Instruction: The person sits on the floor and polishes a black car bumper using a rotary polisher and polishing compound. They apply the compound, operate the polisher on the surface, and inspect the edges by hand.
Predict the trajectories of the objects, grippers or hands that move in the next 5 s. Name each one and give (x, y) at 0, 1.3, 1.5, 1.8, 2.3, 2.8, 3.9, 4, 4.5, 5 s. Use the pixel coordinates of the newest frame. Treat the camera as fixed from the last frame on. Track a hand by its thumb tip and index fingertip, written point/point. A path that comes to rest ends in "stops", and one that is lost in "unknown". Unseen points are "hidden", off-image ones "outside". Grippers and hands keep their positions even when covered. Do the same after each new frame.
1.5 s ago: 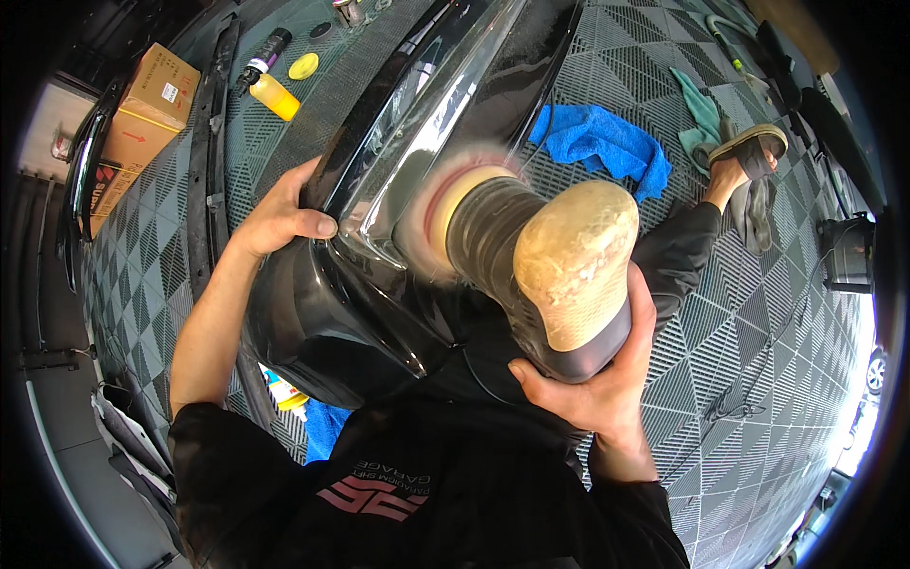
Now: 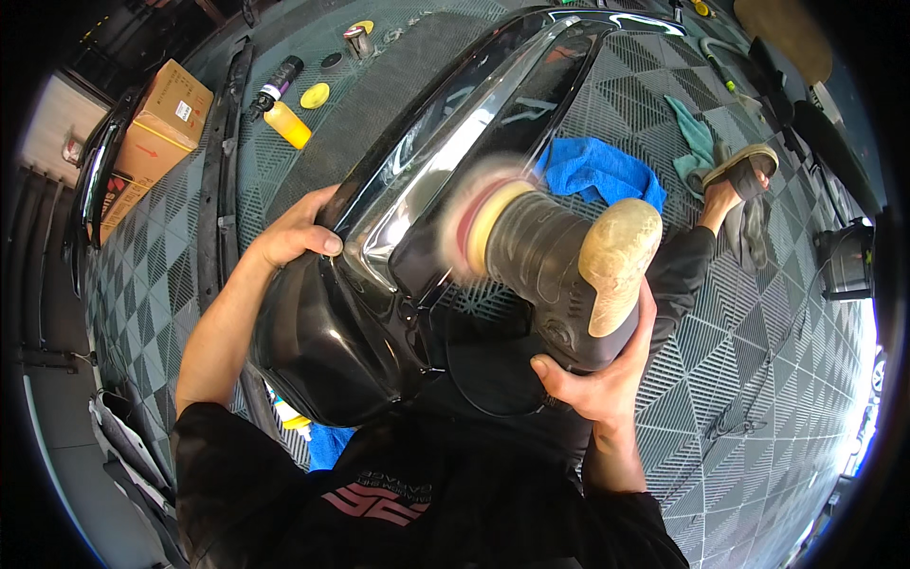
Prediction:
black car bumper with chrome trim: (412, 206) (407, 164) (415, 163) (411, 163) (424, 185) (400, 169) (414, 187) (403, 186) (419, 183) (424, 185)
rotary polisher with wool pad: (562, 277) (608, 248) (638, 237) (645, 250) (614, 249) (583, 207) (540, 221) (542, 223) (576, 193) (576, 193)
left hand: (337, 248)/(374, 194) (329, 191)/(365, 143) (336, 193)/(370, 150) (334, 196)/(370, 147) (342, 210)/(366, 159) (326, 205)/(345, 161) (350, 228)/(351, 169) (340, 229)/(340, 173) (353, 236)/(354, 176) (344, 258)/(354, 191)
right hand: (540, 366)/(626, 268) (582, 337)/(671, 238) (599, 329)/(684, 230) (625, 330)/(646, 231) (655, 241)/(615, 231) (611, 191)/(579, 186) (533, 209)/(574, 207) (531, 209)/(572, 208) (518, 210)/(501, 201) (533, 229)/(519, 214)

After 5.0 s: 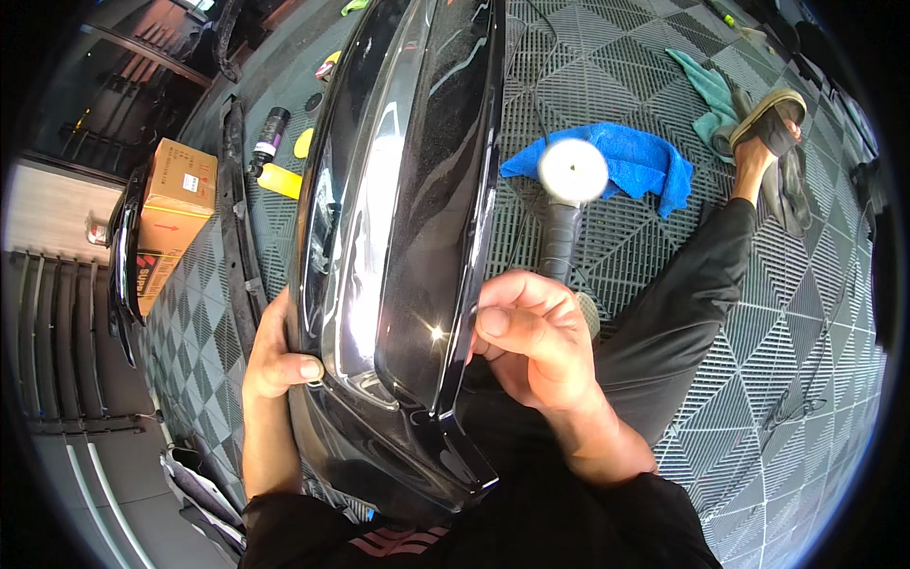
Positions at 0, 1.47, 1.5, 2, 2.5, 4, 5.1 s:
black car bumper with chrome trim: (391, 256) (412, 286) (412, 285) (417, 287) (424, 289) (426, 309) (442, 335)
left hand: (317, 366)/(328, 274) (334, 409)/(346, 309) (334, 409)/(346, 310) (337, 405)/(351, 309) (337, 407)/(355, 308) (341, 400)/(359, 309) (347, 410)/(365, 309)
right hand: (492, 317)/(471, 303) (496, 378)/(495, 374) (495, 374)/(495, 370) (490, 406)/(488, 395) (497, 400)/(494, 389) (498, 424)/(496, 416) (500, 481)/(483, 468)

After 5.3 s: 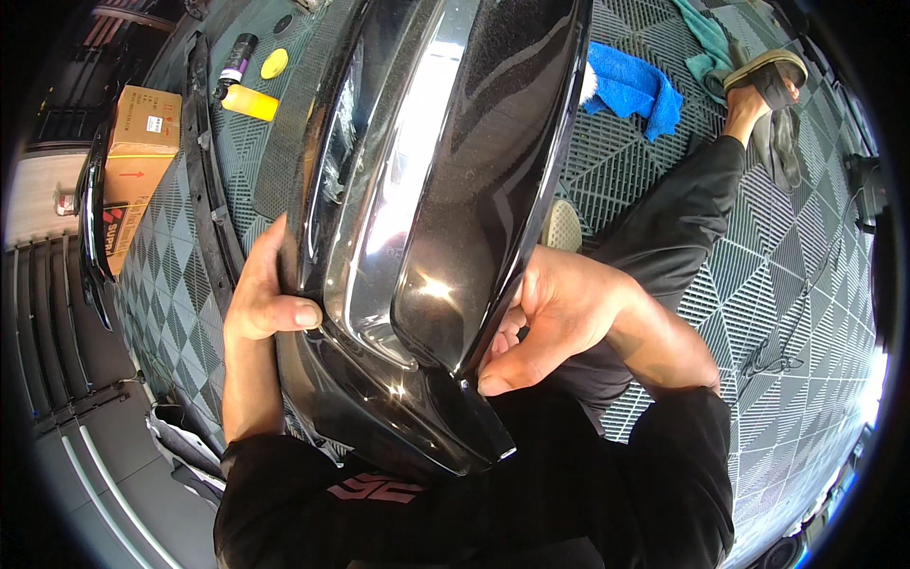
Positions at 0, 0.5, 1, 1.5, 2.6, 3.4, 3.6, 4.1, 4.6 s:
right hand: (489, 390)/(471, 381) (486, 397)/(461, 374) (489, 384)/(482, 382) (488, 356)/(482, 358) (480, 361)/(472, 357) (475, 355)/(474, 357) (479, 359)/(478, 360) (481, 363)/(483, 361) (474, 366)/(482, 355)

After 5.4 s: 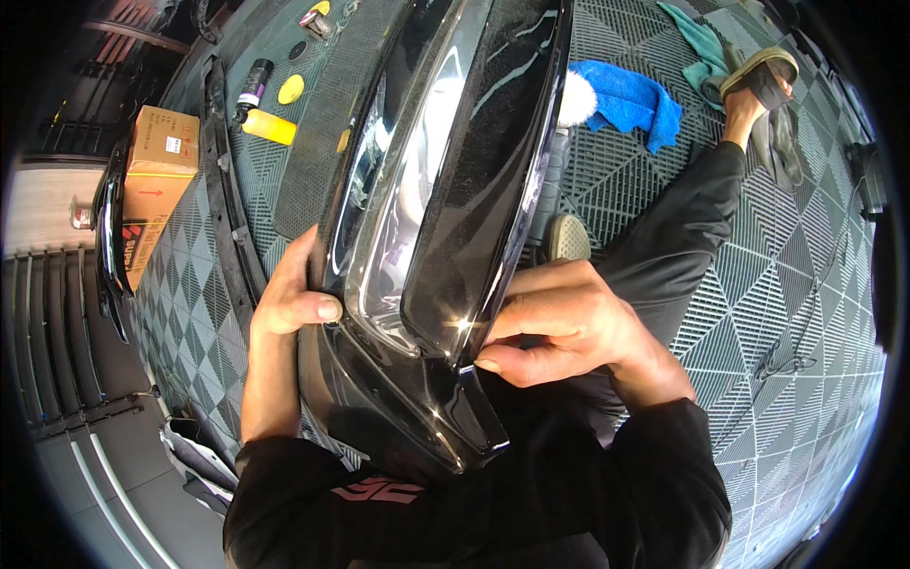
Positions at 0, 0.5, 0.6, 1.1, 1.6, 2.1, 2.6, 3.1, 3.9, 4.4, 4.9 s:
black car bumper with chrome trim: (427, 225) (425, 223) (425, 223) (425, 222) (421, 221) (415, 217) (416, 216) (415, 215) (407, 212) (413, 217) (416, 212)
right hand: (488, 356)/(478, 339) (491, 353)/(478, 334) (490, 346)/(476, 327) (487, 351)/(474, 323) (484, 366)/(470, 329) (475, 359)/(465, 321) (475, 360)/(466, 325) (471, 360)/(471, 325) (463, 340)/(474, 320) (480, 342)/(479, 313) (491, 288)/(488, 273)

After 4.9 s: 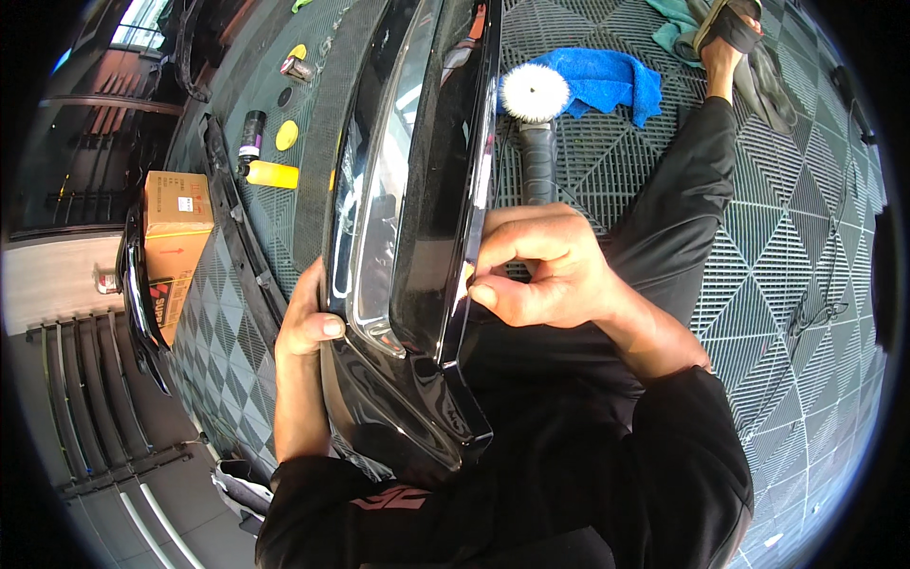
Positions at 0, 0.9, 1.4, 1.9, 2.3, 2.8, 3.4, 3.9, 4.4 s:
black car bumper with chrome trim: (401, 235) (401, 232) (397, 235) (408, 239) (341, 242) (289, 288) (250, 330) (227, 301) (178, 294)
left hand: (340, 323)/(361, 248) (340, 325)/(361, 245) (338, 322)/(364, 247) (341, 323)/(365, 245) (287, 338)/(293, 260) (234, 331)/(220, 283) (211, 332)/(209, 304) (208, 352)/(199, 309) (203, 386)/(205, 322)
right hand: (474, 293)/(467, 279) (472, 296)/(469, 286) (462, 348)/(457, 340) (483, 274)/(478, 269) (546, 178)/(540, 203) (409, 252)/(414, 263) (383, 428)/(373, 415) (365, 411)/(356, 398) (456, 214)/(438, 195)

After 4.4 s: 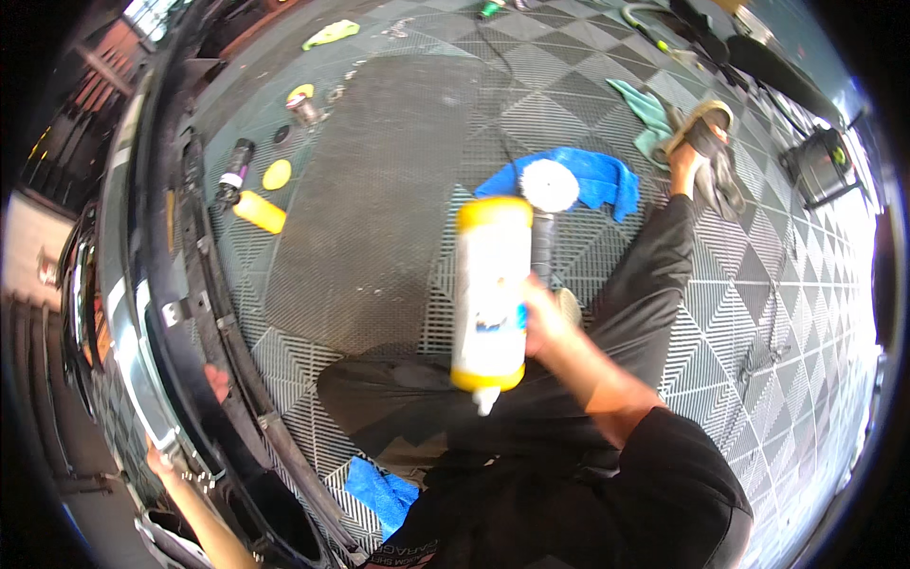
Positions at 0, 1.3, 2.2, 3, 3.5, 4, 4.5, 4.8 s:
black car bumper with chrome trim: (156, 313) (255, 260) (265, 272) (343, 292) (346, 297) (298, 265) (283, 226) (299, 265)
rotary polisher with wool pad: (545, 228) (545, 228) (545, 228) (545, 228) (545, 228) (534, 241) (593, 183) (611, 228)
white and yellow polishing compound bottle: (491, 296) (600, 107) (621, 146) (718, 311) (708, 313) stops
left hand: (182, 436)/(179, 356) (272, 383)/(264, 316) (276, 380)/(278, 319) (316, 361)/(310, 310) (327, 366)/(298, 310) (305, 370)/(260, 306) (300, 375)/(259, 307) (295, 372)/(249, 302)
right hand: (512, 286)/(482, 267) (580, 103)/(590, 97) (608, 148)/(634, 130) (718, 287)/(733, 280) (685, 237)/(708, 217) (515, 251)/(550, 244) (604, 191)/(566, 174) (625, 253)/(582, 223)

